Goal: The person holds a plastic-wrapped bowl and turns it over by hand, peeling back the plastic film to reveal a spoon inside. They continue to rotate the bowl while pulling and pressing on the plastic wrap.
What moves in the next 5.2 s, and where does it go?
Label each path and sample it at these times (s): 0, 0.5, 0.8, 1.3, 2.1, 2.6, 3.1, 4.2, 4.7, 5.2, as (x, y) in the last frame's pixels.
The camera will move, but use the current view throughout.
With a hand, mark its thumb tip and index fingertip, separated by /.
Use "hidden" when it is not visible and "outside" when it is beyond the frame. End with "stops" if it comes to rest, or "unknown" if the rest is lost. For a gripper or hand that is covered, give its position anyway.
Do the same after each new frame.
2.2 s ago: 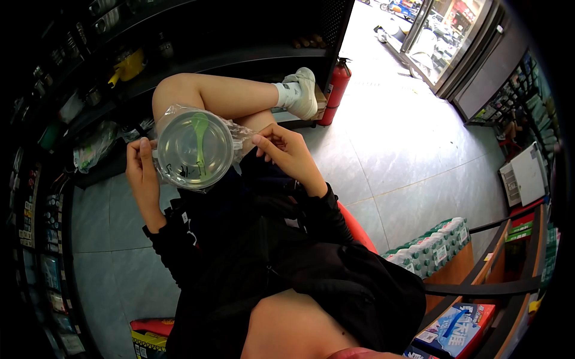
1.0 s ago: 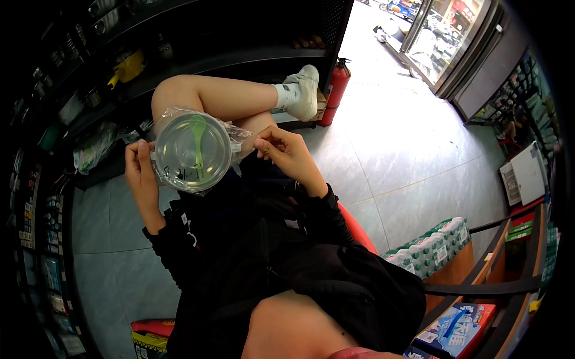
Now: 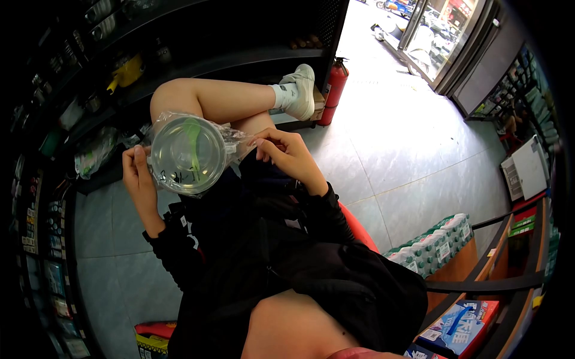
right hand: (259, 140)/(251, 144) (254, 140)/(256, 149) (256, 139)/(258, 150) (257, 137)/(266, 155) (256, 148)/(256, 133) (259, 147)/(258, 138) (257, 146)/(258, 141) (252, 147)/(255, 143) (252, 149)/(253, 137) (254, 150)/(255, 138)

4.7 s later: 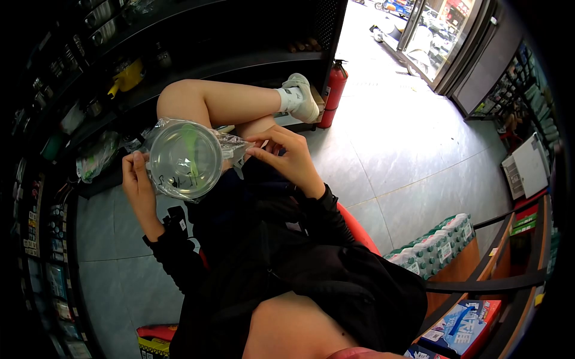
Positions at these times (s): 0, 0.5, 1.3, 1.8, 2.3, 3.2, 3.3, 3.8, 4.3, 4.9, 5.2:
right hand: (252, 153)/(252, 141) (254, 154)/(254, 142) (251, 157)/(247, 139) (255, 151)/(255, 142) (255, 149)/(258, 145) (256, 148)/(261, 143) (258, 147)/(263, 137) (449, 344)/(475, 334) outside outside outside

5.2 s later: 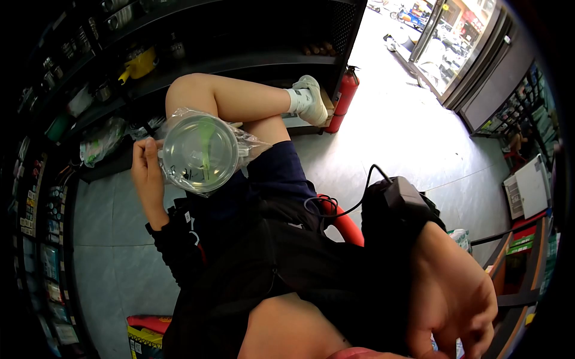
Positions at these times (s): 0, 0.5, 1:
plastic-wrapped lidded bowl with green spoon: (199, 152) (205, 150) (220, 154)
left hand: (149, 140)/(157, 146) (147, 139)/(164, 145) (158, 138)/(175, 139)
right hand: outside (272, 134)/(272, 109) (270, 132)/(261, 124)

